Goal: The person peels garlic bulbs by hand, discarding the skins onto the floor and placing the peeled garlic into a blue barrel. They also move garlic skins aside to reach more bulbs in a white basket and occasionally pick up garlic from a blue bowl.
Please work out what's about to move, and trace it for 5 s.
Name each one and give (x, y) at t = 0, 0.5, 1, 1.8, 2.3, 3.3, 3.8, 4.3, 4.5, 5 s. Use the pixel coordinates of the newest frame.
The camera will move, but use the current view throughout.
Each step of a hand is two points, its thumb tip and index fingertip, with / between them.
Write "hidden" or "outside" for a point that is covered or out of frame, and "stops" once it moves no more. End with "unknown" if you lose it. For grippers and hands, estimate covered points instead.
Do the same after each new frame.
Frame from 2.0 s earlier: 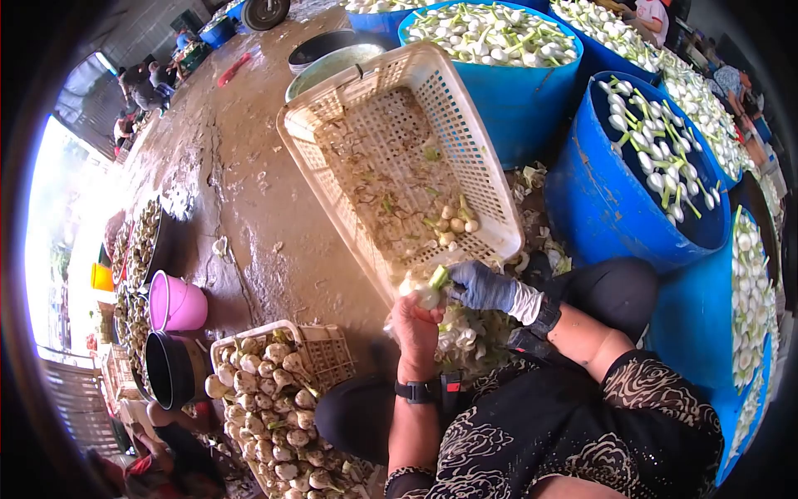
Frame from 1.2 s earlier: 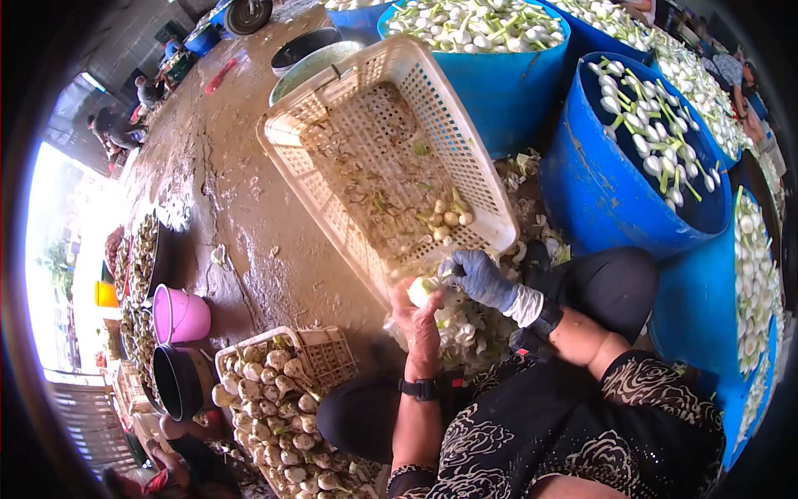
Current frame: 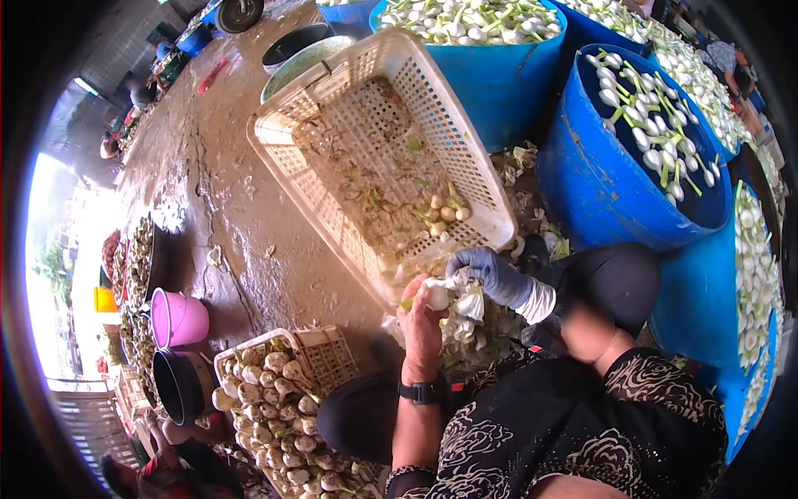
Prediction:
left hand: (422, 291)/(426, 275) (402, 287)/(415, 285) (403, 290)/(423, 289) (385, 279)/(401, 282) (394, 269)/(401, 272) (435, 299)/(411, 284) (414, 297)/(420, 281) (405, 290)/(419, 280) (395, 287)/(411, 283) (441, 292)/(423, 276)
right hand: (458, 276)/(453, 277) (439, 316)/(435, 282) (449, 301)/(440, 286) (407, 111)/(403, 114) (426, 220)/(433, 218) (419, 277)/(424, 276) (439, 293)/(429, 278) (442, 282)/(438, 277) (437, 286)/(440, 280) (441, 285)/(447, 280)

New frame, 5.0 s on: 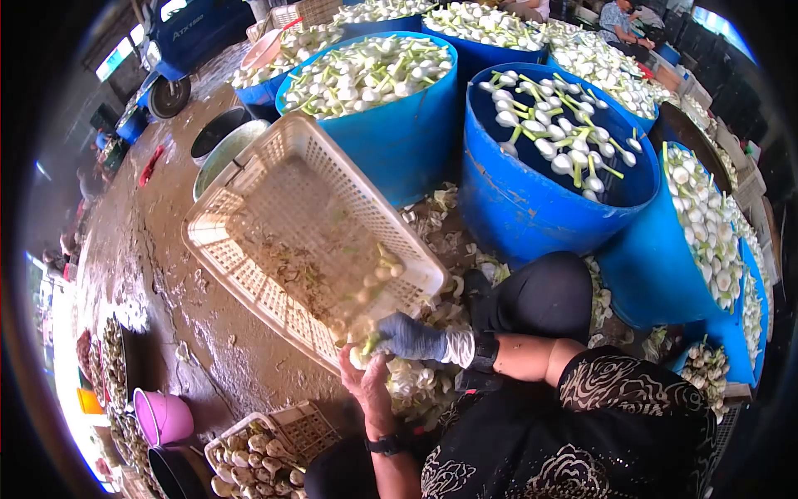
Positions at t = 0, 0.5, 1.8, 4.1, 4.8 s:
garlic bulb with green stem: (363, 356) (369, 362) (379, 357) (360, 367) hidden
left hand: (376, 352)/(357, 342) (378, 363)/(365, 345) (390, 360)/(373, 345) (348, 359)/(358, 358) (344, 343)/(354, 338)
right hand: (376, 346)/(381, 340) (387, 314)/(401, 315) (386, 350)/(389, 336) (394, 365)/(382, 355) (333, 276)/(342, 267)

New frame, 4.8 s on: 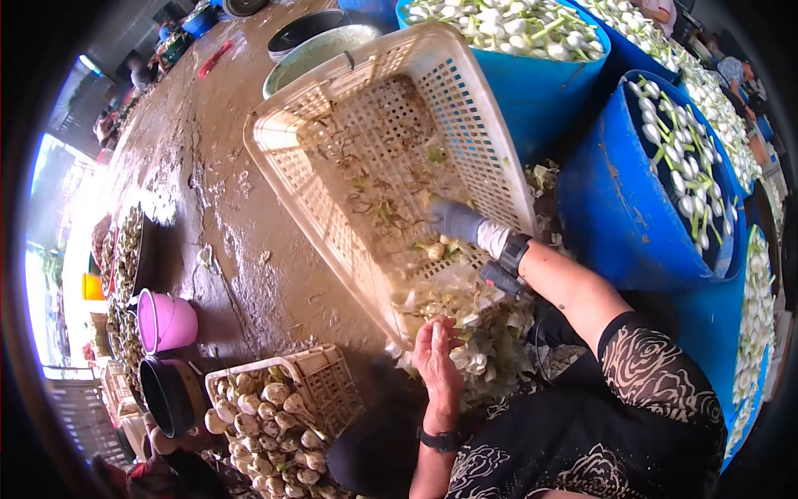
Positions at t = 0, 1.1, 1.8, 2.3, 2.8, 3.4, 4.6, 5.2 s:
garlic bulb with green stem: hidden (442, 328) (468, 333) (463, 346) (469, 351) (476, 346) hidden hidden
left hand: (435, 325)/(445, 320) (465, 342)/(434, 321) (449, 340)/(466, 326) (478, 344)/(461, 329) (488, 358)/(462, 327) (486, 359)/(472, 328) (447, 330)/(456, 324) (442, 322)/(441, 315)
right hand: (423, 228)/(433, 219) (439, 309)/(448, 316) (480, 340)/(481, 319) (485, 344)/(488, 324) (493, 343)/(485, 324) (501, 333)/(497, 330) (492, 112)/(471, 120) (450, 249)/(446, 243)

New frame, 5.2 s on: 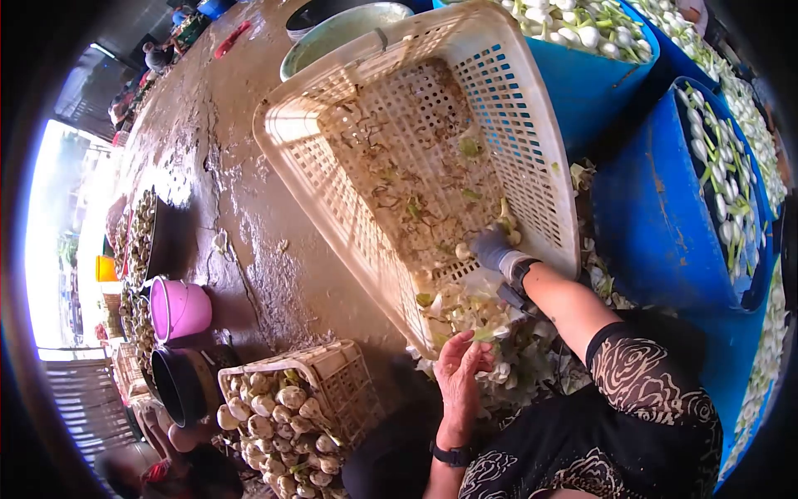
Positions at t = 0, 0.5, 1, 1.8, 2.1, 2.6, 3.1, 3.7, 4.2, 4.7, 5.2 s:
garlic bulb with short stem: hidden (463, 251) (437, 268) (471, 390) (490, 395) (524, 404) (556, 410) (555, 408) (547, 390) (542, 394) (538, 381)
small peeling knife: hidden hidden hidden hidden hidden hidden (598, 389) (565, 383) (568, 389) (549, 363) (554, 382)
left hand: (475, 345)/(473, 335) (480, 356)/(478, 345) (456, 345)/(449, 335) (480, 396)/(461, 376) (528, 385)/(522, 365) (616, 389)/(621, 363) (566, 418)/(565, 399) (569, 414)/(556, 396) (554, 395)/(545, 368) (552, 400)/(548, 380) (540, 379)/(532, 366)
right hand: (481, 251)/(476, 244) (470, 257)/(465, 242) (440, 279)/(435, 260) (480, 396)/(481, 385) (522, 378)/(530, 372) (592, 348)/(592, 347) (601, 392)/(599, 370) (563, 383)/(561, 380) (565, 397)/(564, 387) (564, 366)/(562, 365) (552, 391)/(560, 382)

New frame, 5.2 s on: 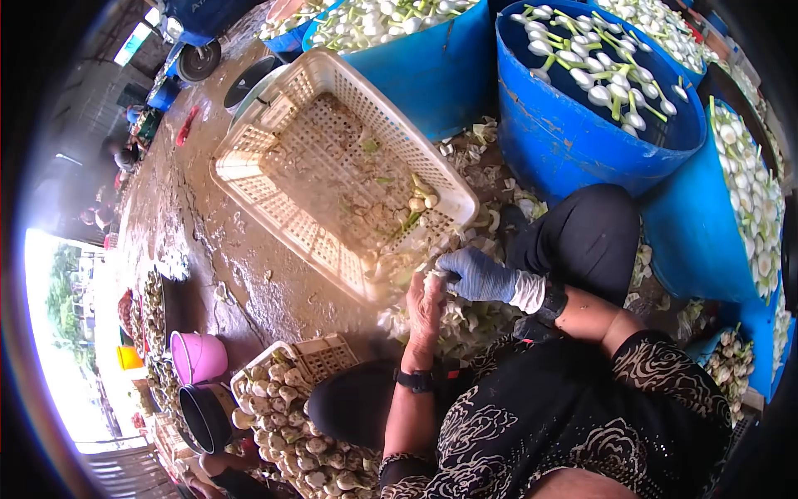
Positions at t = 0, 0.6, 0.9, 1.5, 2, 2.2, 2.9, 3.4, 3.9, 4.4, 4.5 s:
garlic bulb with short stem: (434, 282) (432, 281) (435, 285) (427, 284) (418, 201) hidden hidden hidden hidden hidden hidden
large garlic bulb with long green stem: hidden hidden hidden hidden hidden hidden hidden (367, 250) (372, 275) (377, 287) (377, 283)
small peeling knife: (441, 274) (442, 268) (438, 260) (420, 265) (382, 103) (369, 44) hidden hidden hidden hidden hidden
left hand: (425, 274)/(429, 274) (437, 286)/(439, 277) (430, 292)/(437, 275) (414, 274)/(417, 266) (398, 272)/(402, 271) (391, 270)/(395, 268) (351, 281)/(353, 278) (367, 271)/(359, 272) (387, 278)/(359, 271) (354, 287)/(374, 272) (356, 283)/(378, 271)
right hand: (443, 283)/(448, 274) (444, 266)/(445, 258) (450, 248)/(453, 240) (435, 295)/(415, 263) (421, 214)/(413, 208) (367, 51)/(362, 48) (410, 216)/(409, 215) (354, 225)/(355, 233) (364, 263)/(370, 261) (384, 270)/(379, 260) (381, 279)/(376, 263)

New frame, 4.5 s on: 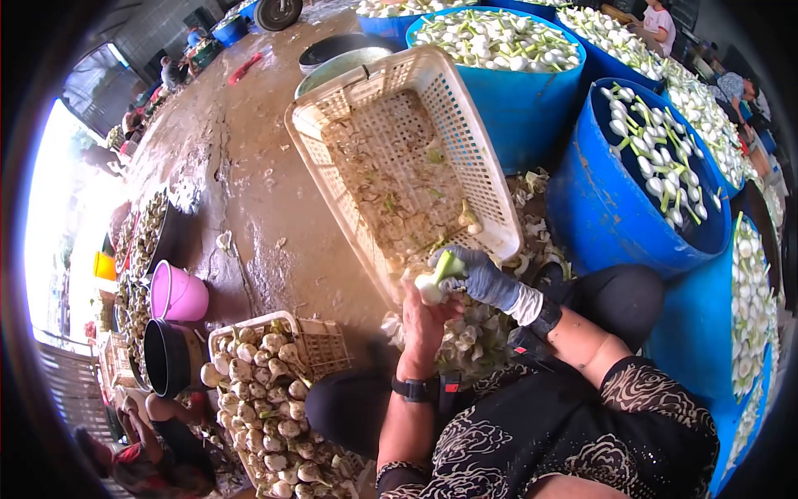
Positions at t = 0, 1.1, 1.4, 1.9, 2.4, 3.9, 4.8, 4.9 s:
large garlic bulb with long green stem: (433, 287) (452, 291) (454, 292) stops
small peeling knife: hidden hidden hidden hidden hidden (479, 287) (489, 267) (488, 271)
left hand: (415, 280)/(435, 276) (465, 304)/(446, 279) (465, 304)/(450, 279) (465, 304)/(447, 278) (464, 300)/(449, 275) (447, 293)/(461, 291) (462, 298)/(460, 270) (459, 293)/(452, 270)
right hand: (440, 284)/(439, 268) (467, 283)/(461, 269) (466, 273)/(476, 274) (476, 280)/(479, 279) (475, 279)/(481, 274) (474, 302)/(466, 282) (483, 262)/(481, 261) (481, 269)/(479, 270)

